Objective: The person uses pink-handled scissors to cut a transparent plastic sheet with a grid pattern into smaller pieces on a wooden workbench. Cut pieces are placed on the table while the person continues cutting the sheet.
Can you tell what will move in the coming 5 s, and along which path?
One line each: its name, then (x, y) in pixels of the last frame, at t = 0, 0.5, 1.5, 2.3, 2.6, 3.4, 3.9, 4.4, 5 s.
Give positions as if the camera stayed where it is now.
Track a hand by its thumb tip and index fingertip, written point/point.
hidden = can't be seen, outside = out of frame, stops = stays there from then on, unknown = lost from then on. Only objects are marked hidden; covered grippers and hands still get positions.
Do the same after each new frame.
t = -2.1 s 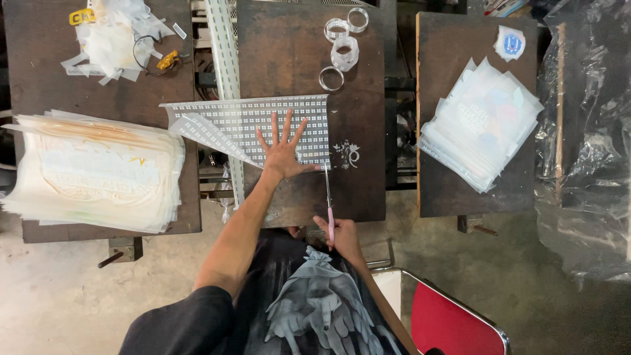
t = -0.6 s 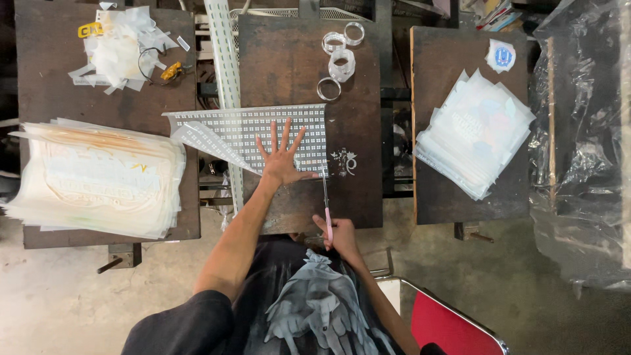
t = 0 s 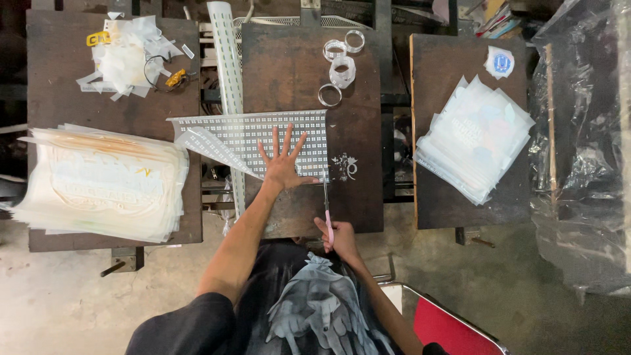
pink-handled scissors: (327, 212) (326, 210) (327, 208) (326, 205) (326, 203) (326, 197) (325, 195) (326, 192) (326, 188)
right hand: (313, 221)/(322, 234) (312, 218)/(319, 232) (312, 217)/(321, 230) (312, 212)/(320, 226) (311, 209)/(320, 223) (312, 205)/(322, 217) (310, 203)/(320, 217) (312, 200)/(322, 213) (313, 195)/(322, 209)

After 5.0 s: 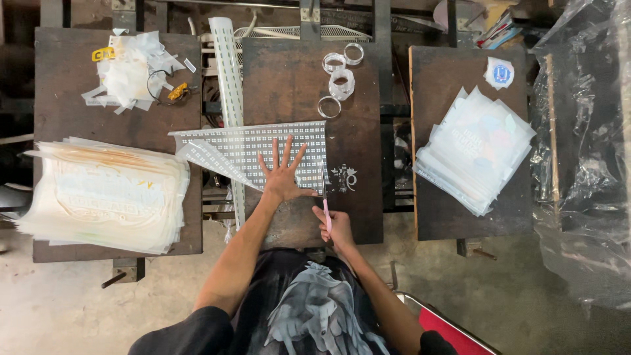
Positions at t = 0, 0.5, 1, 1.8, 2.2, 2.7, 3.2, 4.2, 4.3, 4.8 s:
pink-handled scissors: (325, 200) (325, 199) (324, 197) (324, 195) (324, 192) (323, 191) (323, 190) (324, 185) stops
right hand: (312, 207)/(321, 221) (310, 205)/(321, 219) (309, 204)/(320, 218) (309, 199)/(320, 215) (309, 197)/(320, 212) (308, 197)/(318, 212) (309, 196)/(319, 210) (309, 191)/(318, 205) stops

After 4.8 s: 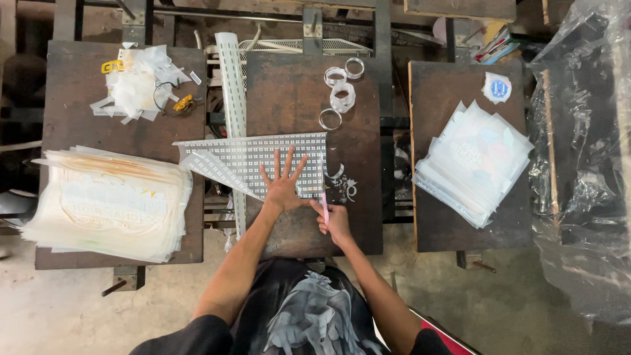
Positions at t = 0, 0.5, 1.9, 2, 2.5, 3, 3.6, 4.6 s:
pink-handled scissors: (324, 194) (324, 189) (322, 183) (322, 182) (323, 178) (322, 177) (323, 173) (323, 169)
right hand: (309, 202)/(317, 214) (310, 194)/(314, 206) (308, 188)/(315, 202) (308, 188)/(315, 202) (310, 182)/(319, 198) (307, 180)/(317, 196) (309, 176)/(318, 192) (308, 171)/(317, 188)

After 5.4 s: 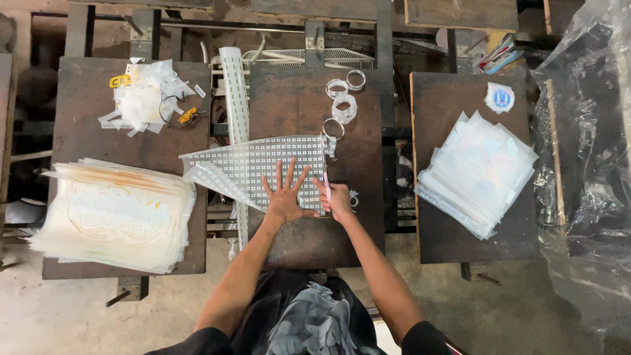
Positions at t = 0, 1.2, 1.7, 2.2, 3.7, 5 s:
pink-handled scissors: (325, 176) (341, 216) (331, 259) (324, 253) stops
right hand: (311, 178)/(322, 192) (329, 229)/(335, 247) (324, 266)/(327, 290) (311, 261)/(320, 281) (307, 259)/(317, 277) (306, 259)/(316, 275)

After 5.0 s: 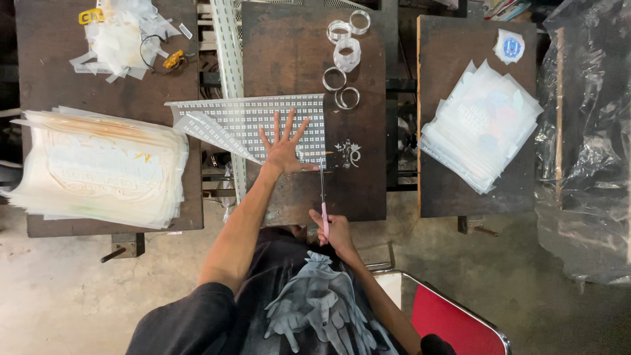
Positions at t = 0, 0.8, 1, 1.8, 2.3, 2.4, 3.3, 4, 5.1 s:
transparent grid-patterned plastic sheet: (253, 126) (254, 126) (254, 125) (256, 131) (256, 133) (256, 132) (255, 131) (253, 141) (252, 136)
left hand: (318, 170)/(309, 118) (318, 170)/(309, 117) (317, 170)/(310, 117) (313, 172)/(314, 171) (313, 168)/(313, 174) stops

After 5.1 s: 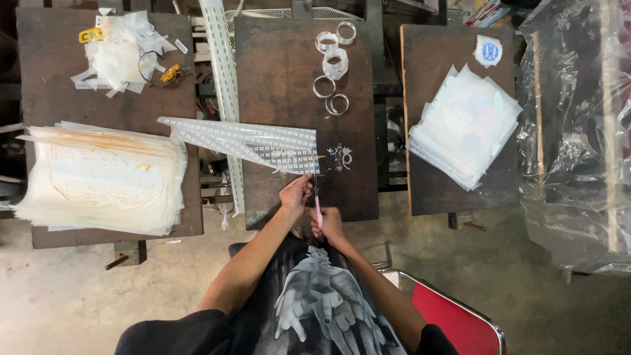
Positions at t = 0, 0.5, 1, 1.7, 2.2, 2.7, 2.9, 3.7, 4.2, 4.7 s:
pink-handled scissors: (317, 198) (318, 197) (317, 195) (319, 195) (318, 194) (318, 193) (317, 192) (315, 182) stops
transparent grid-patterned plastic sheet: (246, 143) (247, 143) (247, 144) (247, 144) (245, 130) (249, 135) (248, 139) (249, 132) stops
left hand: (312, 172)/(311, 177) (312, 173)/(311, 177) (311, 175)/(309, 179) (311, 175)/(310, 179) (297, 159)/(292, 151) (296, 154)/(295, 154) (296, 169)/(298, 138) (301, 166)/(303, 121) stops
right hand: (304, 210)/(311, 220) (305, 208)/(315, 219) (306, 205)/(315, 215) (307, 205)/(315, 214) (303, 206)/(314, 216) (303, 205)/(314, 216) (304, 205)/(312, 218) (301, 191)/(309, 206) stops

